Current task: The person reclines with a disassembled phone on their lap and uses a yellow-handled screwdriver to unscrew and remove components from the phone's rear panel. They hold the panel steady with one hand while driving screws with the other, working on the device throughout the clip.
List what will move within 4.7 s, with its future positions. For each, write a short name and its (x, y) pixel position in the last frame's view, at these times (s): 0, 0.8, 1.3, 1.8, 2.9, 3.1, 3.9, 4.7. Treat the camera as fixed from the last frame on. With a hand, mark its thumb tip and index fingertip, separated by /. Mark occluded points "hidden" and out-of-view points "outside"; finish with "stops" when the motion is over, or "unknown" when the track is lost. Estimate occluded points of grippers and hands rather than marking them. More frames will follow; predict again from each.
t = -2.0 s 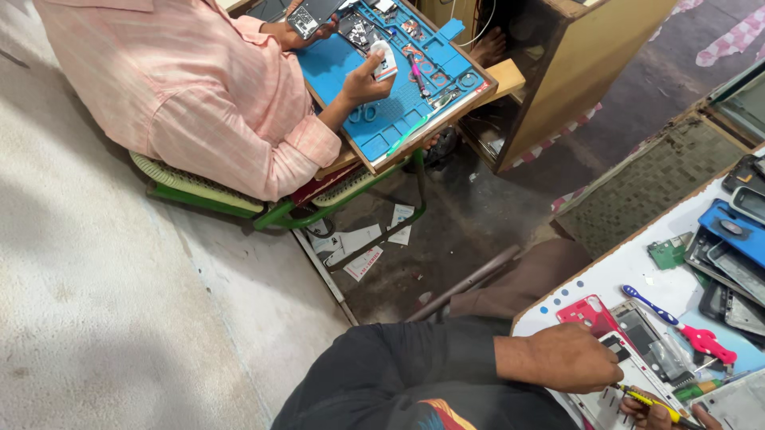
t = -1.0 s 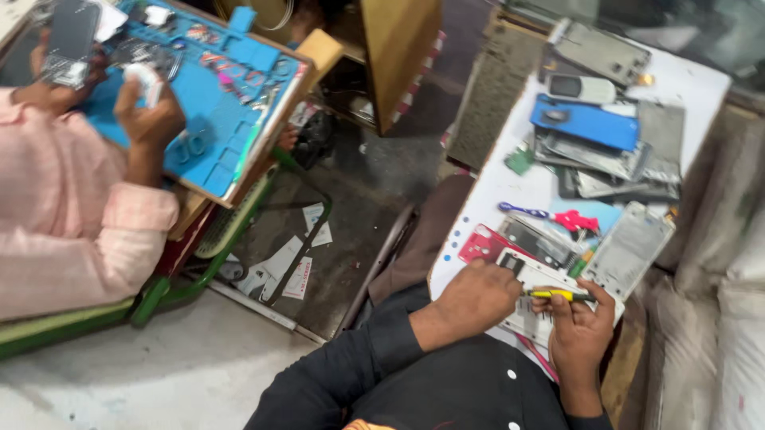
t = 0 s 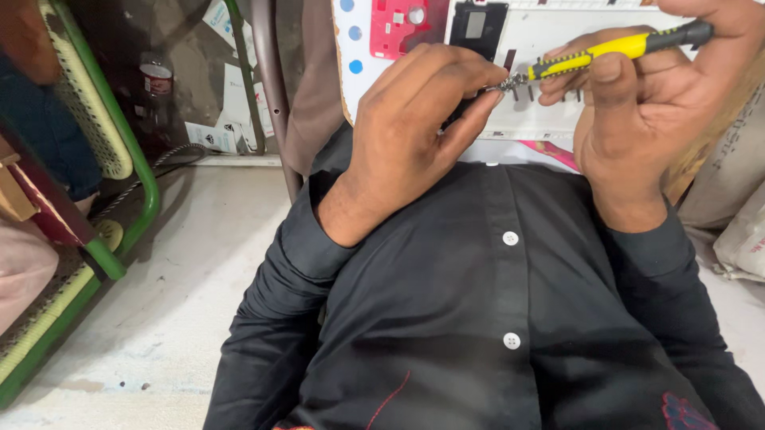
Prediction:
yellow and black screwdriver: (612, 50) (611, 63) (586, 53) (570, 56) (571, 56) (576, 56) (586, 63) (586, 59)
left hand: (500, 93)/(498, 70) (499, 92)/(507, 65) (477, 95)/(500, 74) (487, 82)/(485, 71) (483, 88)/(483, 80) (474, 91)/(466, 69) (491, 101)/(489, 77) (486, 99)/(487, 78)
right hand: (606, 78)/(665, 25) (607, 84)/(666, 34) (578, 69)/(632, 31) (558, 60)/(601, 39) (564, 59)/(592, 46) (571, 64)/(600, 39) (581, 90)/(651, 12) (580, 89)/outside

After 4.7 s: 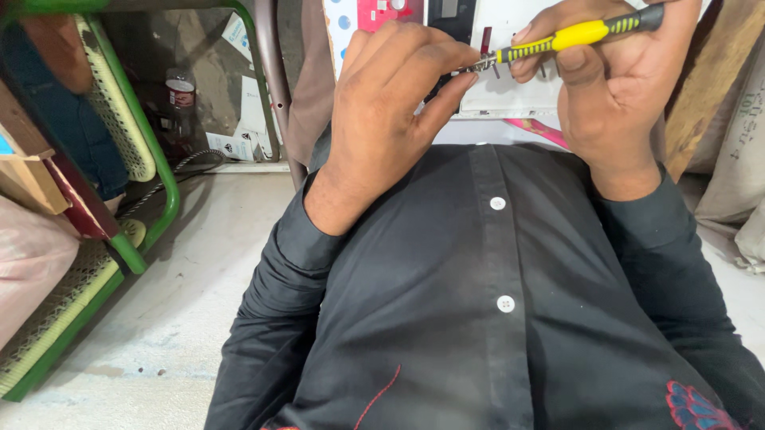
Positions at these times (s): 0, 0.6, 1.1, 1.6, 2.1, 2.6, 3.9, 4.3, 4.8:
yellow and black screwdriver: (574, 37) (548, 46) (554, 1) outside outside outside outside (617, 27) (605, 34)
left hand: (473, 77)/(470, 55) (458, 88)/(462, 69) (479, 47)/(473, 41) (485, 30)/(478, 29) (486, 29)/(480, 31) (487, 27)/(479, 29) (522, 45)/(533, 33) (472, 83)/(472, 66) (476, 88)/(472, 73)
right hand: (568, 66)/outside (546, 51)/(577, 19) outside outside outside outside outside (612, 55)/outside (608, 67)/outside

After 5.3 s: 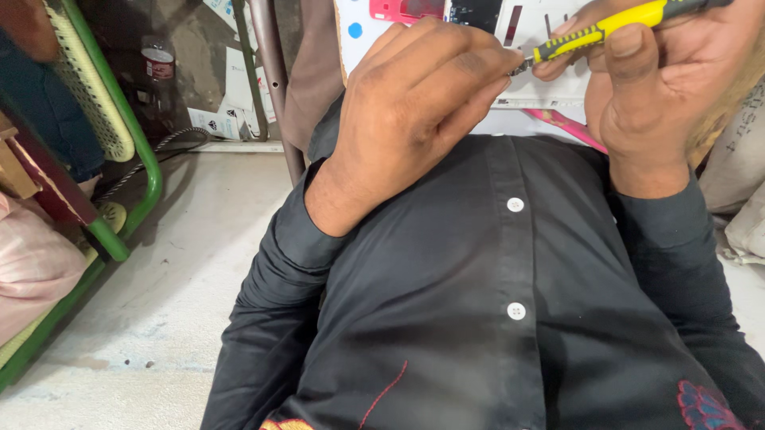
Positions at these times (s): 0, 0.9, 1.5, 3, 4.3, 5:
yellow and black screwdriver: (626, 20) (603, 49) (613, 33) (592, 49) (554, 47) (567, 42)
left hand: (505, 79)/(509, 57) (496, 81)/(499, 52) (501, 90)/(494, 61) (486, 107)/(485, 96) (482, 84)/(494, 72) (460, 61)/(467, 61)
right hand: (631, 56)/outside (594, 77)/(613, 14) (616, 64)/(621, 14) (607, 70)/(591, 71) (612, 56)/(599, 72) (616, 58)/(600, 69)

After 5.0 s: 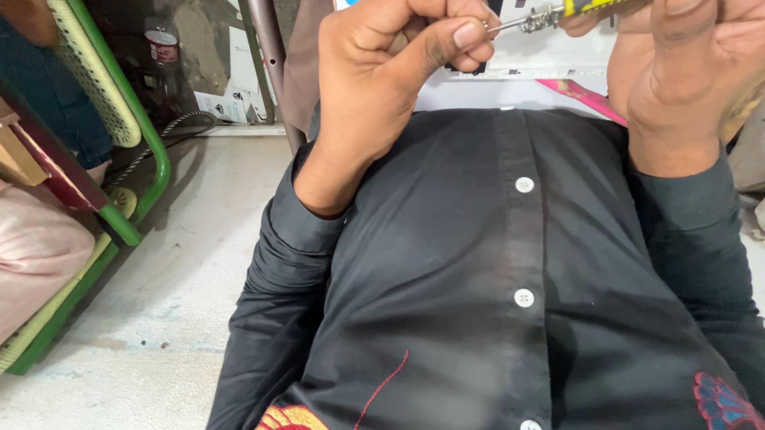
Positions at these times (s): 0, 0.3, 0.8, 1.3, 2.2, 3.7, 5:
left hand: (466, 28)/(474, 27) (464, 30)/(475, 29) (467, 25)/(482, 27) (456, 15)/(479, 25) (442, 11)/(455, 5) (464, 28)/(457, 20) (465, 44)/(464, 36)
right hand: (640, 20)/(622, 34) (642, 25)/(622, 35) (650, 28)/(625, 33) (654, 26)/(626, 28) (669, 22)/(633, 18) (667, 22)/(626, 15) (667, 22)/(624, 18)

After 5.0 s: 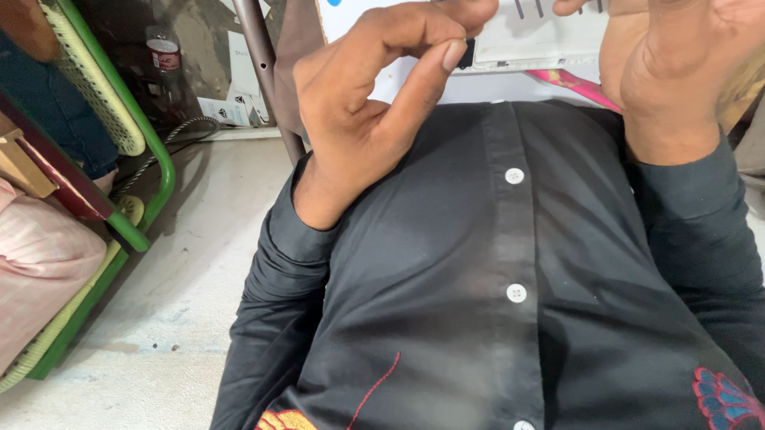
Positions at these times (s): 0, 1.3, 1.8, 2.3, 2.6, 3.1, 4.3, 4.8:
yellow and black screwdriver: hidden (515, 4) (502, 3) (502, 14) (503, 18) (510, 0) outside (593, 27)
white disassembled phone body: (535, 30) (535, 30) (535, 30) (535, 30) (535, 30) (535, 30) (580, 2) outside
left hand: (447, 38)/(446, 31) (443, 17)/(454, 23) (441, 16)/(448, 14) (452, 27)/(447, 22) (453, 31)/(448, 27) (407, 7)/(409, 22) (463, 46)/outside (466, 43)/(479, 1)
right hand: (662, 3)/(619, 2) (654, 5)/(614, 7) (649, 5)/(610, 7) (643, 12)/(604, 12) (641, 14)/(601, 16) outside outside (576, 33)/outside

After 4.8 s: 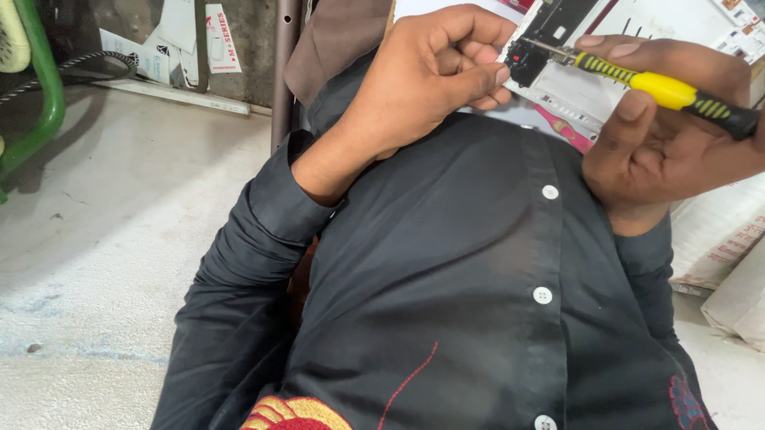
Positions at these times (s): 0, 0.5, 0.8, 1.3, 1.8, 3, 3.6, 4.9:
yellow and black screwdriver: (655, 87) (654, 90) (651, 90) (653, 73) (652, 51) (643, 44) (620, 49) (633, 43)
left hand: (500, 70)/(520, 37) (509, 72)/(525, 41) (517, 70)/(532, 42) (519, 68)/(536, 39) (519, 64)/(529, 37) (519, 61)/(528, 26) (521, 56)/(516, 36) (520, 61)/(527, 28)
right hand: (634, 88)/(755, 65) (629, 87)/outside (628, 84)/outside (618, 76)/(747, 48) (609, 67)/(730, 24) (596, 63)/(706, 3) (583, 55)/(662, 1) (591, 56)/outside

